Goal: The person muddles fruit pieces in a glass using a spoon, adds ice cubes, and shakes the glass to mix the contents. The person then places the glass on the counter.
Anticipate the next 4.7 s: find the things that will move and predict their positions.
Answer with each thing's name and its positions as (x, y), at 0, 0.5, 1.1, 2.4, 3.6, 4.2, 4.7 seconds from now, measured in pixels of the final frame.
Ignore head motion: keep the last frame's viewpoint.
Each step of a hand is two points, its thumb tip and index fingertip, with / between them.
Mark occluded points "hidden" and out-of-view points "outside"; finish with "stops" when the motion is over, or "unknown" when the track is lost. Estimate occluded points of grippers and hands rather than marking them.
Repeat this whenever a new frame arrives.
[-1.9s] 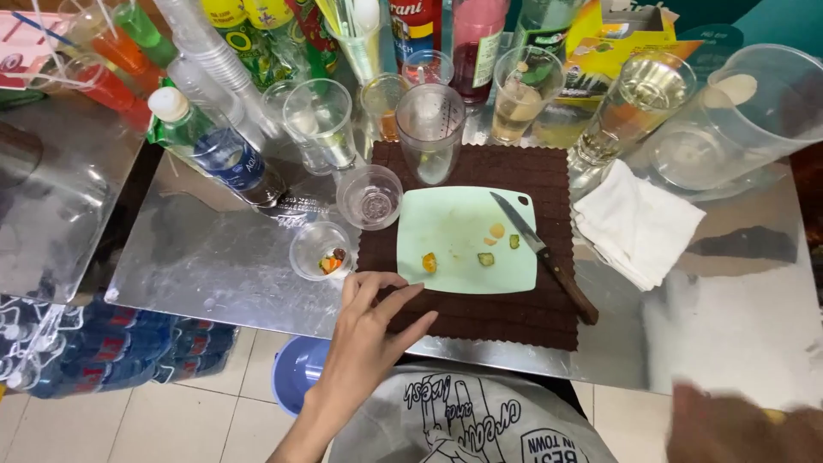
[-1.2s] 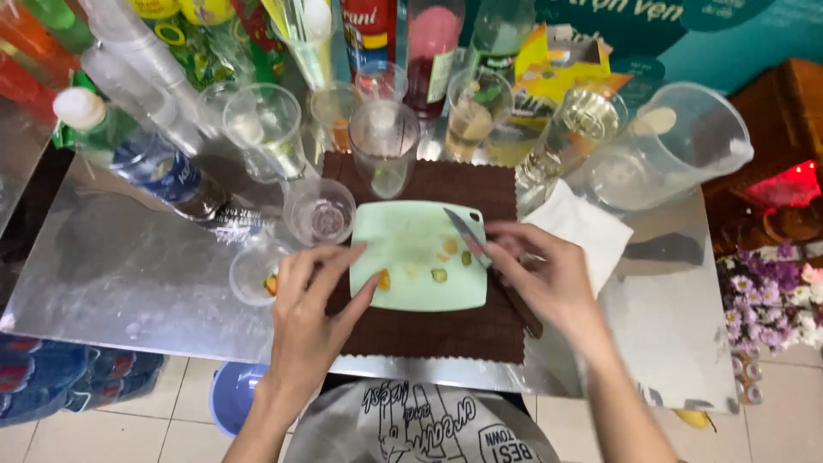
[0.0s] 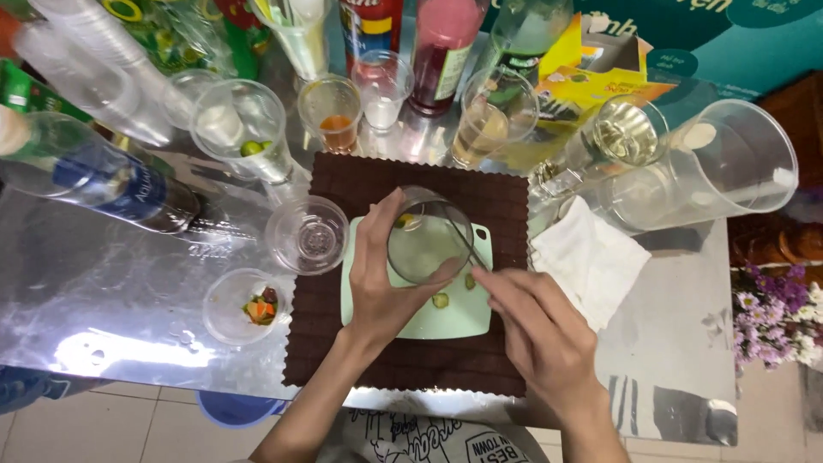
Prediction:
metal spoon: (464, 242) (450, 246) (446, 248) (448, 248) (433, 249) (449, 240) (444, 241)
left hand: (456, 254)/(397, 200) (464, 267)/(429, 205) (456, 263)/(425, 203) (456, 264)/(431, 208) (448, 269)/(430, 196) stops
right hand: (500, 291)/(480, 272) (493, 277)/(468, 276) (496, 280)/(467, 287) (499, 282)/(466, 291) (464, 287)/(446, 282) (479, 274)/(460, 270) (472, 274)/(456, 271)

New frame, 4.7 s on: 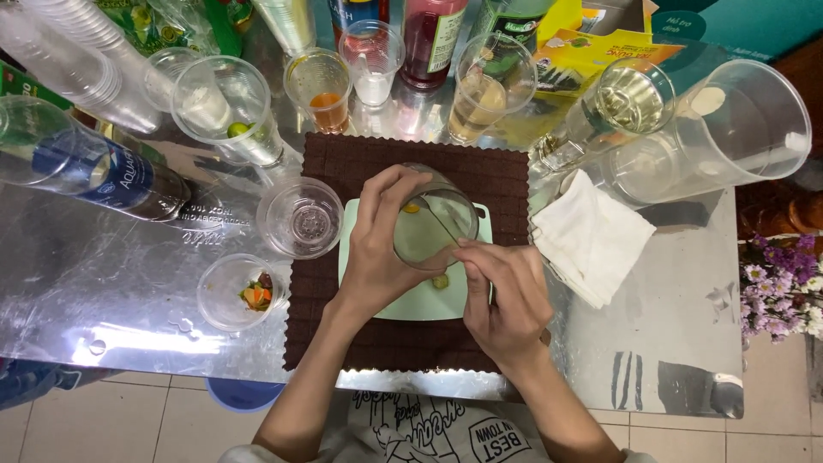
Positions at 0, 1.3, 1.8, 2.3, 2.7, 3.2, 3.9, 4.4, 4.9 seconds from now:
clear measuring glass: (433, 223) (415, 210) (429, 220) (432, 219) (435, 221) (434, 221) (432, 219) stops
metal spoon: (441, 224) (415, 220) (434, 229) (444, 216) (444, 221) (447, 211) (440, 227) (443, 220) (436, 213)
left hand: (453, 250)/(427, 176) (436, 243)/(403, 167) (448, 246)/(422, 173) (456, 245)/(426, 172) (449, 251)/(431, 175) (447, 249)/(431, 177) (447, 248)/(427, 174) (449, 247)/(426, 171) (448, 242)/(420, 168)
right hand: (471, 257)/(454, 255) (432, 254)/(413, 260) (452, 264)/(434, 272) (459, 242)/(448, 243) (478, 247)/(460, 251) (479, 218)/(462, 223) (465, 265)/(454, 269) (466, 258)/(456, 260) (455, 253)/(447, 254)

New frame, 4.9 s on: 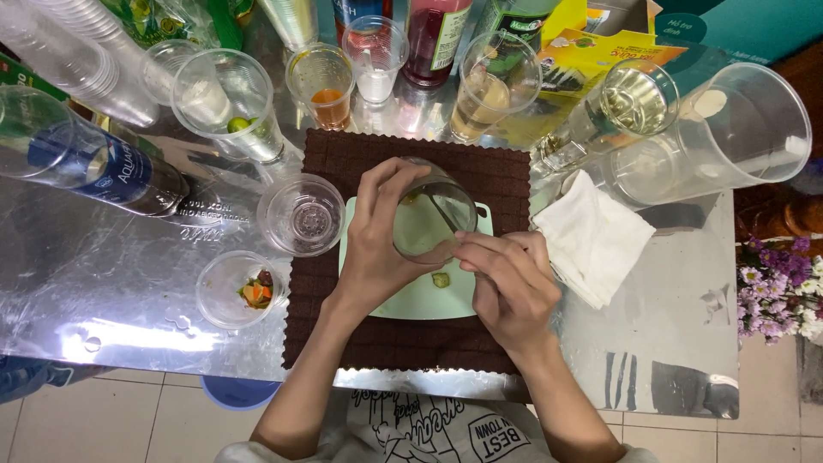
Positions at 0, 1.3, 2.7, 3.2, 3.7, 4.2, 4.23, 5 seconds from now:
clear measuring glass: (432, 216) (430, 217) (439, 224) (442, 244) (425, 254) (387, 285) (383, 285) (398, 281)
metal spoon: (441, 213) (439, 218) (437, 223) (442, 233) (432, 250) (395, 247) (386, 246) (362, 273)
left hand: (451, 242)/(425, 168) (451, 243)/(423, 167) (454, 249)/(442, 176) (452, 267)/(442, 195) (450, 280)/(424, 201) (429, 323)/(373, 228) (427, 323)/(369, 227) (433, 326)/(387, 230)
right hand: (459, 254)/(451, 255) (465, 251)/(453, 256) (463, 246)/(447, 254) (463, 257)/(449, 259) (468, 285)/(455, 271) (354, 93)/(349, 52) (359, 84)/(355, 56) (410, 90)/(407, 108)

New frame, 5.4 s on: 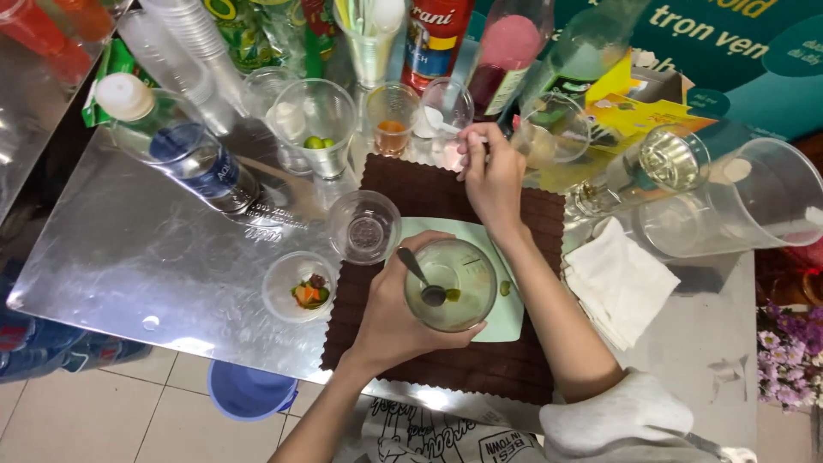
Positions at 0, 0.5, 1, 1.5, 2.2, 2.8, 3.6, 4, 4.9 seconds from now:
clear measuring glass: (449, 284) (447, 275) (449, 278) (451, 277) (452, 274) (450, 267) (457, 200) (446, 208) (476, 271)
metal spoon: (419, 274) (417, 266) (422, 269) (422, 268) (426, 268) (424, 263) (462, 156) (442, 172) (452, 263)
white plastic spoon: (442, 125) (459, 145) (457, 136) (463, 133) (455, 151) (466, 138) (518, 207) (542, 142) (451, 136)
plastic cup of white sugar: (442, 111) (462, 133) (456, 127) (462, 132) (449, 137) (450, 124) stops
left hand: (481, 326)/(445, 238) (484, 315)/(442, 231) (486, 320)/(446, 234) (486, 319)/(446, 234) (487, 318)/(452, 228) (487, 316)/(438, 225) (498, 231)/(443, 160) (490, 242)/(431, 171) (500, 301)/(477, 225)
right hand: (474, 134)/(460, 138) (484, 153)/(477, 163) (507, 162)/(483, 158) (513, 144)/(485, 151) (490, 146)/(469, 155) (504, 158)/(487, 153) (584, 249)/(558, 250) (608, 175)/(588, 166) (499, 279)/(495, 269)

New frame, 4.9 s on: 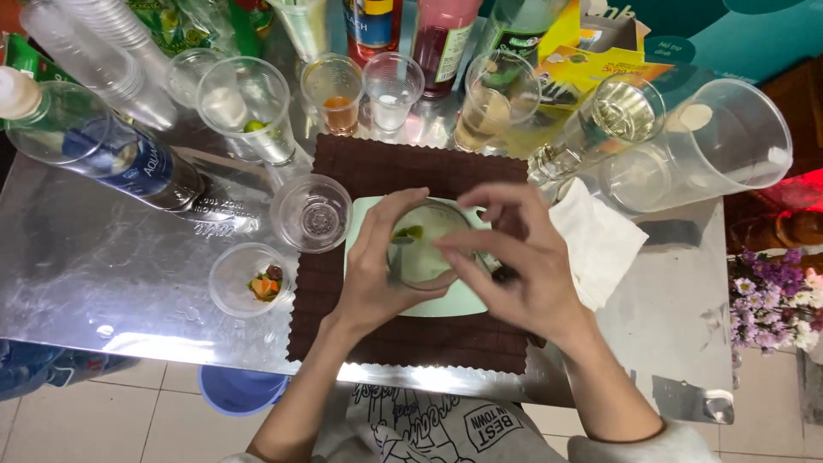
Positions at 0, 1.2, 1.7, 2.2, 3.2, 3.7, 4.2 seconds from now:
metal spoon: (401, 239) (431, 244) (426, 252) (420, 257) (425, 259) (440, 245) (425, 257)
left hand: (456, 273)/(421, 196) (449, 277)/(436, 205) (446, 281)/(429, 205) (446, 282)/(431, 204) (448, 274)/(435, 200) (451, 280)/(444, 206) (449, 284)/(438, 204)
right hand: (444, 250)/(439, 241) (445, 258)/(436, 267) (440, 293)/(438, 292) (442, 306)/(442, 302) (447, 286)/(436, 295) (464, 277)/(452, 282) (459, 297)/(440, 300)

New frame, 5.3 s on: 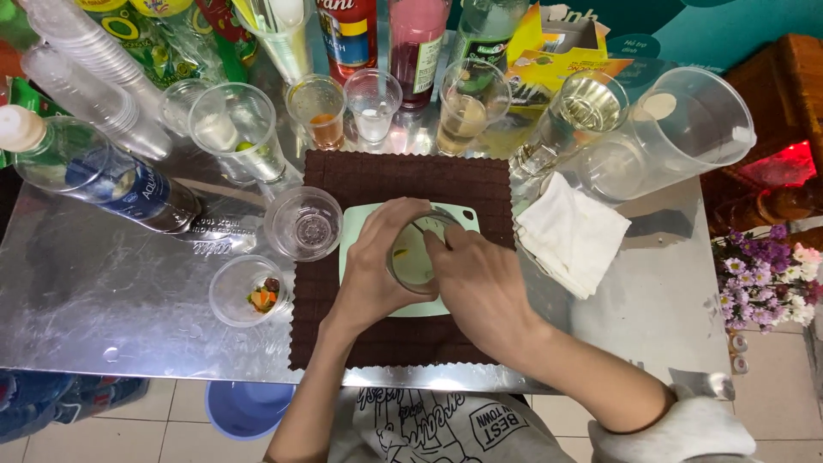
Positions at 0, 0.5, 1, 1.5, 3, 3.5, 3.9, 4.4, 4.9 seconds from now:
metal spoon: (419, 230) (409, 231) (409, 231) (405, 240) (417, 225) (408, 224) (417, 220) (411, 225) (427, 239)
left hand: (440, 269)/(432, 206) (436, 274)/(424, 204) (441, 277)/(421, 204) (434, 275)/(420, 201) (441, 272)/(409, 197) (445, 276)/(416, 196) (443, 278)/(421, 202) stops
right hand: (439, 269)/(439, 247) (454, 260)/(431, 249) (446, 258)/(434, 261) (464, 253)/(439, 262) (453, 259)/(445, 253) (440, 251)/(428, 252) (452, 247)/(442, 255) (456, 252)/(445, 264) (481, 255)/(468, 280)

